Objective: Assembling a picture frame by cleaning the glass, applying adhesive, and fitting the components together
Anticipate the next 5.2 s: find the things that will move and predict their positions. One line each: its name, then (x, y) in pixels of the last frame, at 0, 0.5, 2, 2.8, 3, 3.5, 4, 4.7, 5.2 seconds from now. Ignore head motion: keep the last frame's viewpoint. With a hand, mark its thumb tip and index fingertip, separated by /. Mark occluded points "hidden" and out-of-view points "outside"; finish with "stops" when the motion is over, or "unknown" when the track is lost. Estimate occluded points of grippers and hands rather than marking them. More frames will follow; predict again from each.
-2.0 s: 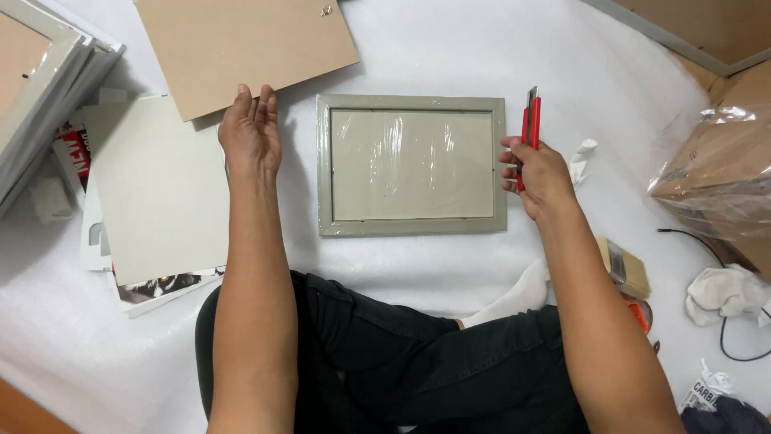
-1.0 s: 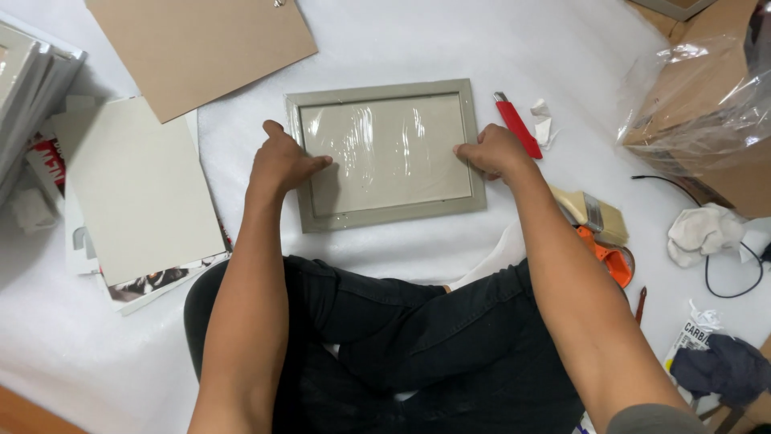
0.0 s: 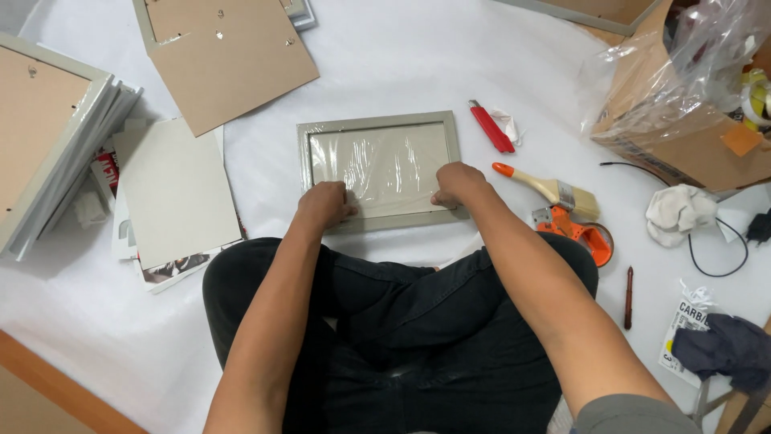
clear plastic film: (381, 166) (384, 152) (353, 103) stops
left hand: (353, 211)/(340, 204) (342, 161)/(339, 161) (361, 168)/(352, 128) (327, 184)/(307, 191) (328, 179)/(306, 188) (343, 172)/(329, 147) (345, 178)/(323, 144) (340, 193)/(325, 155) (351, 189)/(330, 151)
right hand: (436, 202)/(445, 190) (432, 154)/(432, 154) (441, 172)/(435, 160) (446, 178)/(467, 173) (448, 172)/(469, 163) (434, 177)/(456, 154) (441, 179)/(461, 158) (439, 183)/(438, 148) (439, 180)/(441, 144)

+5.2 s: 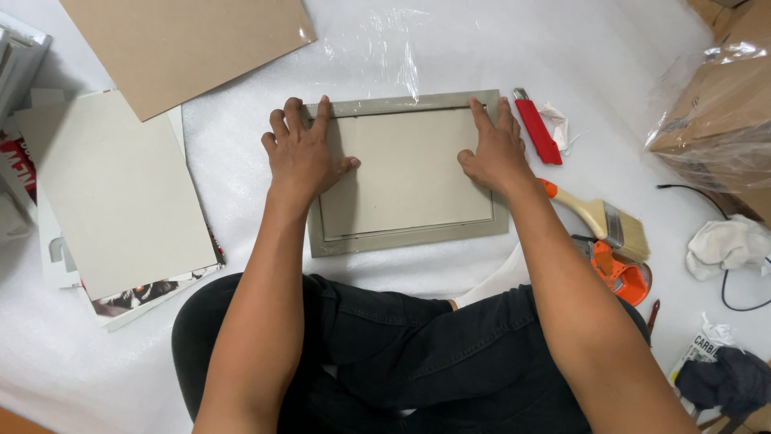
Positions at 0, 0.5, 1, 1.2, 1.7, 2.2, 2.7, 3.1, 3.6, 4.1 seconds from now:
red utility knife: (537, 127) (531, 120) (517, 115) (510, 122) (501, 194) (352, 187) (326, 261) (361, 243) (531, 155) (540, 148)
beige paper insert sheet: (405, 171) (405, 171) (405, 171) (405, 171) (405, 171) (405, 171) (405, 171) (405, 171) (405, 171) (387, 177)
left hand: (353, 161)/(323, 103) (353, 152)/(305, 87) (341, 165)/(282, 98) (338, 162)/(279, 95) (333, 144)/(264, 75) (319, 186)/(298, 178) (308, 162)/(290, 151) (323, 177)/(286, 143) (331, 209)/(295, 121) (335, 220)/(299, 125)
right hand: (469, 156)/(475, 102) (534, 145)/(551, 130) (543, 126)/(533, 119) (533, 133)/(531, 126) (510, 195)/(524, 215) (370, 185)/(372, 164) (353, 255)/(354, 232) (400, 222)/(385, 208) (549, 163)/(540, 144) (460, 178)/(476, 150)

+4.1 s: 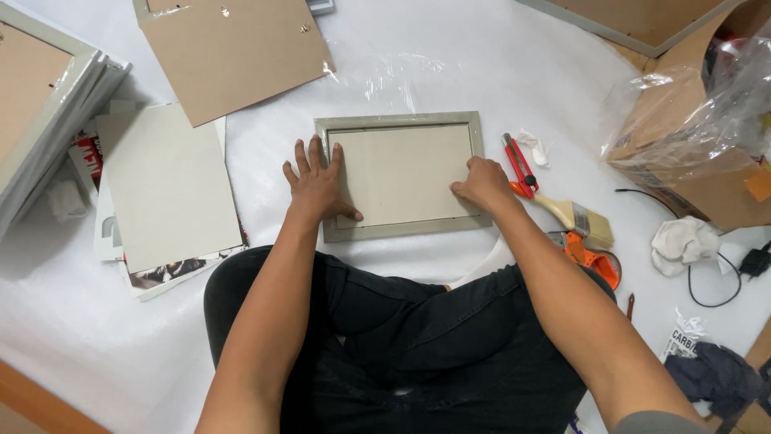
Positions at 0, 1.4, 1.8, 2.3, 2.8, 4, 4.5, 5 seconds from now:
beige paper insert sheet: (402, 175) (408, 163) (413, 166) (414, 163) (414, 168) (172, 216) stops
paintbrush with orange-tipped handle: (570, 216) (570, 216) (570, 216) (570, 216) (570, 216) (570, 216) (550, 191) (580, 172)
left hand: (360, 218)/(337, 147) (371, 210)/(351, 152) (387, 194)/(359, 153) (390, 196)/(358, 160) (404, 183)/(381, 163) (162, 276)/(80, 317) (321, 138)/(274, 108) (320, 145)/(284, 135)
right hand: (458, 188)/(470, 170) (446, 180)/(467, 163) (442, 178)/(467, 161) (445, 186)/(464, 162) (427, 188)/(446, 162) (484, 150)/(484, 134) (546, 207)/(548, 187) (575, 191)/(595, 189)

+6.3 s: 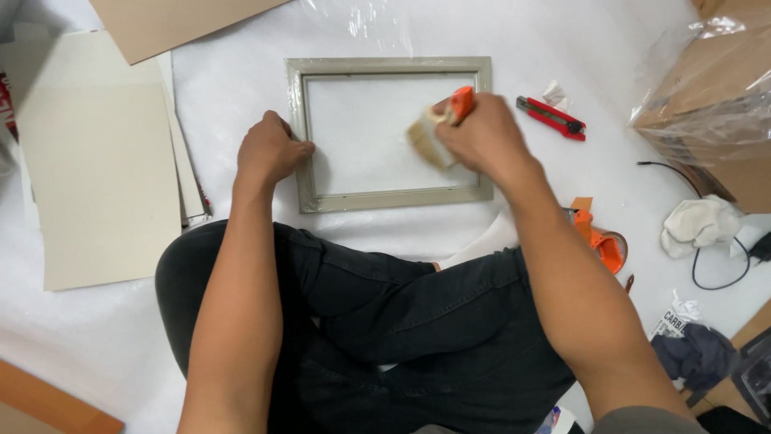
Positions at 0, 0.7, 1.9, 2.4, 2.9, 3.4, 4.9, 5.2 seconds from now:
paintbrush with orange-tipped handle: (438, 128) (324, 86) (361, 158) (458, 115) (458, 117) (334, 96) (353, 135) (448, 126)
right hand: (436, 132)/(447, 121) (330, 84)/(330, 63) (354, 170)/(353, 152) (455, 119)/(453, 99) (469, 109)/(467, 91) (333, 95)/(331, 70) (352, 147)/(343, 124) (456, 133)/(451, 108)

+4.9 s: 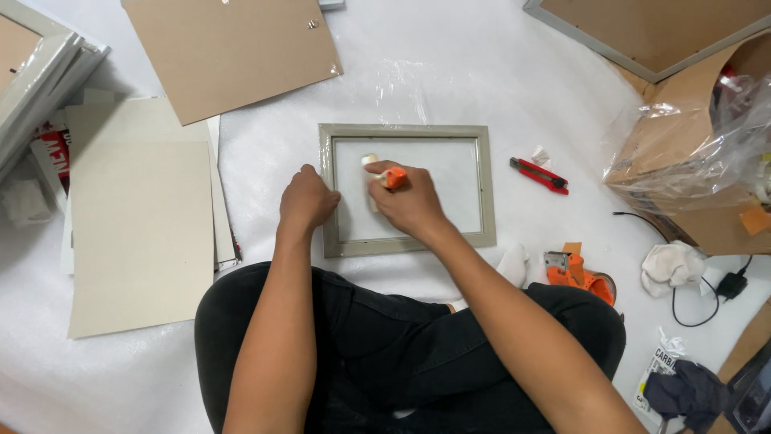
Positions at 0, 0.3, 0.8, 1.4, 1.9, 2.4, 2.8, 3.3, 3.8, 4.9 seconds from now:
paintbrush with orange-tipped handle: (379, 178) (456, 173) (566, 225) (559, 222) stops
small white tissue: (540, 156) (540, 156) (540, 156) (550, 156) (440, 145) (434, 138) (443, 145) (442, 143) (453, 157) (440, 147)
left hand: (334, 196)/(313, 186) (335, 193)/(313, 183) (334, 192)/(311, 185) (333, 171)/(311, 168) (432, 159)/(420, 156) (411, 157)/(405, 154) (421, 170)/(414, 164) (414, 160)/(412, 162) stops
right hand: (375, 189)/(367, 170) (460, 179)/(454, 159) (549, 220)/(550, 217) (541, 164)/(546, 161) (436, 152)/(446, 152) (432, 159)/(431, 158) (427, 163)/(428, 160) stops

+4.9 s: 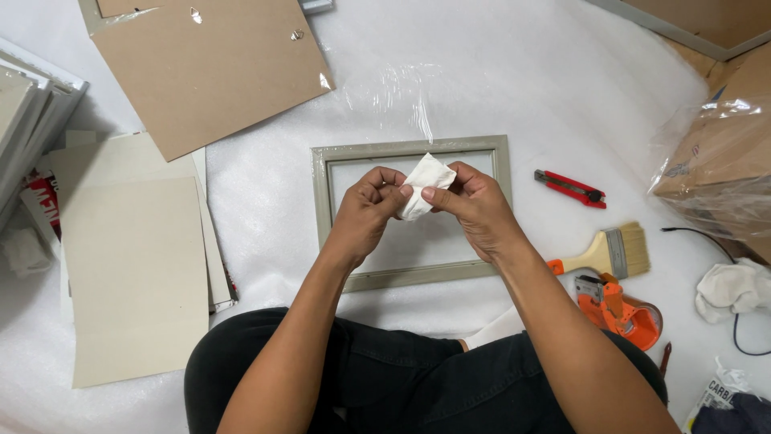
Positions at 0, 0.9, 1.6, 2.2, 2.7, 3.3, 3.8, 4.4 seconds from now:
small white tissue: (424, 186) (448, 200) (419, 219) (396, 224) (453, 217) (363, 230) (356, 147) (381, 230)
left hand: (408, 189)/(408, 185) (328, 169)/(302, 151) (341, 174)/(318, 167) (341, 167)/(320, 163) (335, 189)/(318, 157) stops
right hand: (420, 192)/(429, 185) (459, 213)/(455, 198) (375, 243)/(415, 222) (367, 252)/(396, 225) (411, 235)/(453, 216) (343, 266)/(359, 230) (352, 192)/(352, 150) (372, 279)/(378, 233)

